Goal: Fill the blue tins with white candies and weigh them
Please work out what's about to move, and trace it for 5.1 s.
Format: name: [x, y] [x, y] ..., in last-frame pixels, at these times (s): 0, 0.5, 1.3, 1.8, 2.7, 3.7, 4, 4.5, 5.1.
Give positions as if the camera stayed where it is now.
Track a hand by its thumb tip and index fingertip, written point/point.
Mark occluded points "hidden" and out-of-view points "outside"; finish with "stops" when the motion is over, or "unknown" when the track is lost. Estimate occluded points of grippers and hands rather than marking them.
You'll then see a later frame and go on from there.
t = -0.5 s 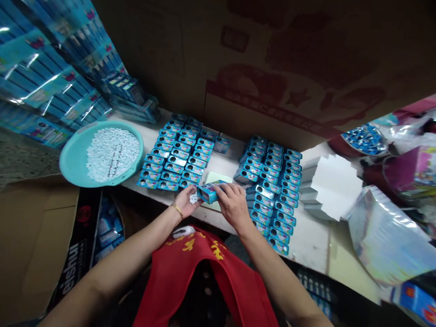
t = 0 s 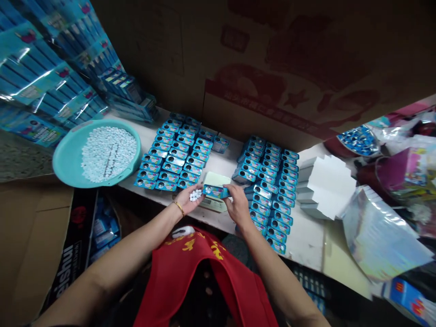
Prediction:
blue candy tin: [215, 192] [222, 187] stops
handful of white candies: [196, 195] [181, 209] [175, 213] [177, 212] hidden [180, 222] [180, 225] [200, 201] [185, 212]
left hand: [198, 185]/[200, 184] [184, 202]/[188, 197] [180, 207]/[183, 201] [183, 205]/[187, 203] [223, 186]/[222, 176] [188, 214]/[189, 213] [189, 214]/[192, 212] [204, 193]/[208, 192] [189, 204]/[193, 200]
right hand: [225, 197]/[222, 186] [225, 199]/[231, 185] [245, 200]/[244, 194] [230, 198]/[236, 186] [243, 210]/[243, 203] [190, 227]/[187, 224] [190, 226]/[185, 220] [216, 196]/[211, 195] [231, 186]/[227, 182]

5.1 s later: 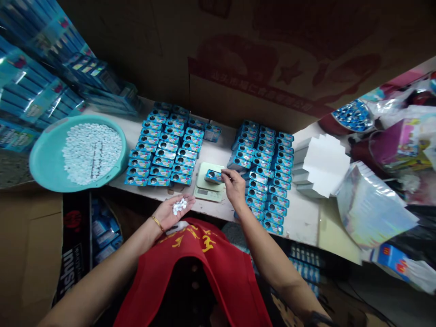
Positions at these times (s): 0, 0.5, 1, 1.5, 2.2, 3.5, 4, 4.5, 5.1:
blue candy tin: [215, 176] [215, 176] [215, 176] [215, 176] [215, 176] [215, 176] [215, 176] [214, 176] [213, 138]
handful of white candies: [180, 206] [170, 211] [176, 211] [175, 220] [185, 216] hidden [180, 215] [163, 210] [151, 208]
left hand: [183, 198]/[187, 194] [176, 201]/[180, 198] [180, 204]/[185, 199] [180, 207]/[184, 208] [191, 206]/[194, 207] [180, 207]/[186, 208] [182, 206]/[187, 204] [164, 201]/[169, 197] [152, 200]/[155, 195]
right hand: [225, 175]/[221, 172] [240, 191]/[238, 188] [215, 179]/[211, 176] [184, 220]/[180, 217] [192, 212]/[189, 210] [174, 227]/[173, 224] [206, 187]/[201, 185] [217, 185]/[218, 169] [216, 145]/[215, 136]

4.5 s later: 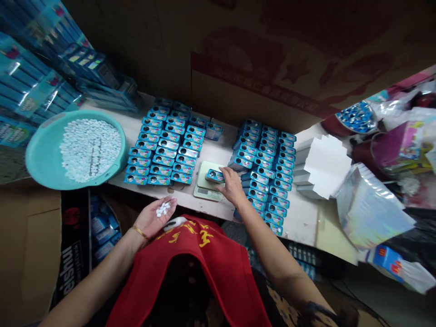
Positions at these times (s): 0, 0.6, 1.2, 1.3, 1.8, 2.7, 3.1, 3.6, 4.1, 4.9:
blue candy tin: [215, 176] [215, 137] [215, 171] [215, 171] [215, 171] [215, 171] [215, 172] [213, 135] stops
blue candy tin: [243, 163] [243, 163] [243, 163] [243, 163] [243, 163] [243, 163] [243, 163] [243, 163] [244, 157] [212, 180]
handful of white candies: [163, 210] [151, 208] [176, 202] [173, 207] [171, 214] [173, 213] [175, 208] [163, 209] [173, 205] [167, 211]
left hand: [165, 201]/[169, 196] [152, 199]/[156, 194] [180, 191]/[183, 190] [179, 196]/[180, 197] [181, 205]/[183, 204] [177, 205]/[183, 203] [178, 200]/[184, 197] [167, 200]/[172, 195] [176, 197]/[181, 194] [169, 203]/[175, 198]
right hand: [218, 184]/[219, 169] [218, 144]/[217, 134] [186, 200]/[182, 194] [180, 208]/[177, 205] [176, 219]/[172, 218] [231, 175]/[229, 170] [220, 179]/[221, 164] [219, 140]/[218, 132] [240, 166]/[238, 163] [221, 186]/[219, 179]

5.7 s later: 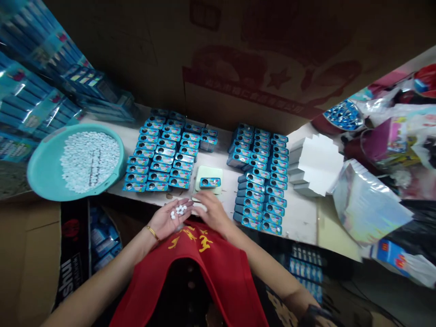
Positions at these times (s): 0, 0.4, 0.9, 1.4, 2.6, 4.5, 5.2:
handful of white candies: [179, 211] [191, 202] [203, 182] [183, 193] hidden hidden hidden
left hand: [179, 201]/[185, 199] [195, 191]/[197, 191] [204, 183]/[205, 177] [189, 185]/[192, 182] [176, 208]/[184, 207] unknown
right hand: [196, 206]/[193, 196] [198, 201]/[192, 197] [213, 183]/[208, 179] [205, 188]/[199, 184] [210, 185]/[204, 182] [226, 248]/[222, 244] [204, 279]/[202, 274]

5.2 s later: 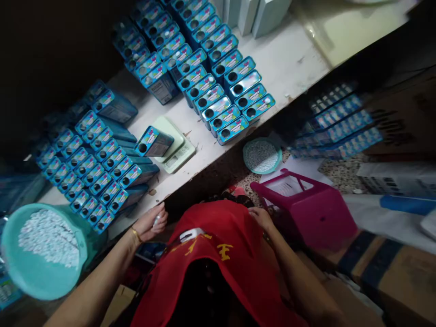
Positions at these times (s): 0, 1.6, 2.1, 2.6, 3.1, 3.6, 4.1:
handful of white candies: [157, 221] hidden hidden hidden [193, 221] [135, 232] [119, 220]
right hand: [251, 212]/[247, 210] [240, 174]/[241, 174] unknown

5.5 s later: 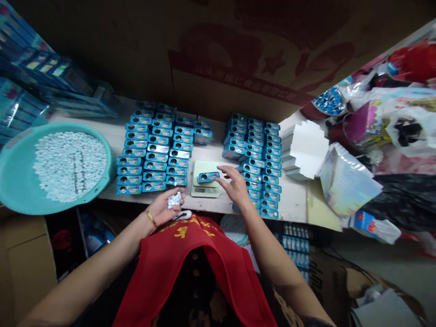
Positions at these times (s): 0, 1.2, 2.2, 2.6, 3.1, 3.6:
blue candy tin: [208, 177] [210, 177] [210, 177] [205, 155] [202, 140] [202, 140]
blue candy tin: [234, 150] [234, 150] [234, 150] [234, 150] [235, 151] [212, 172]
handful of white candies: [174, 200] [143, 205] [152, 199] [144, 196] [149, 200] [164, 198]
left hand: [179, 191]/[183, 190] [147, 195]/[150, 195] [154, 190]/[160, 187] [147, 188]/[151, 184] [152, 191]/[156, 188] [166, 190]/[170, 186]
right hand: [215, 179]/[215, 169] [179, 166]/[178, 166] [215, 186]/[214, 168] [209, 160]/[208, 151] [233, 152]/[232, 148] [218, 173]/[212, 173]

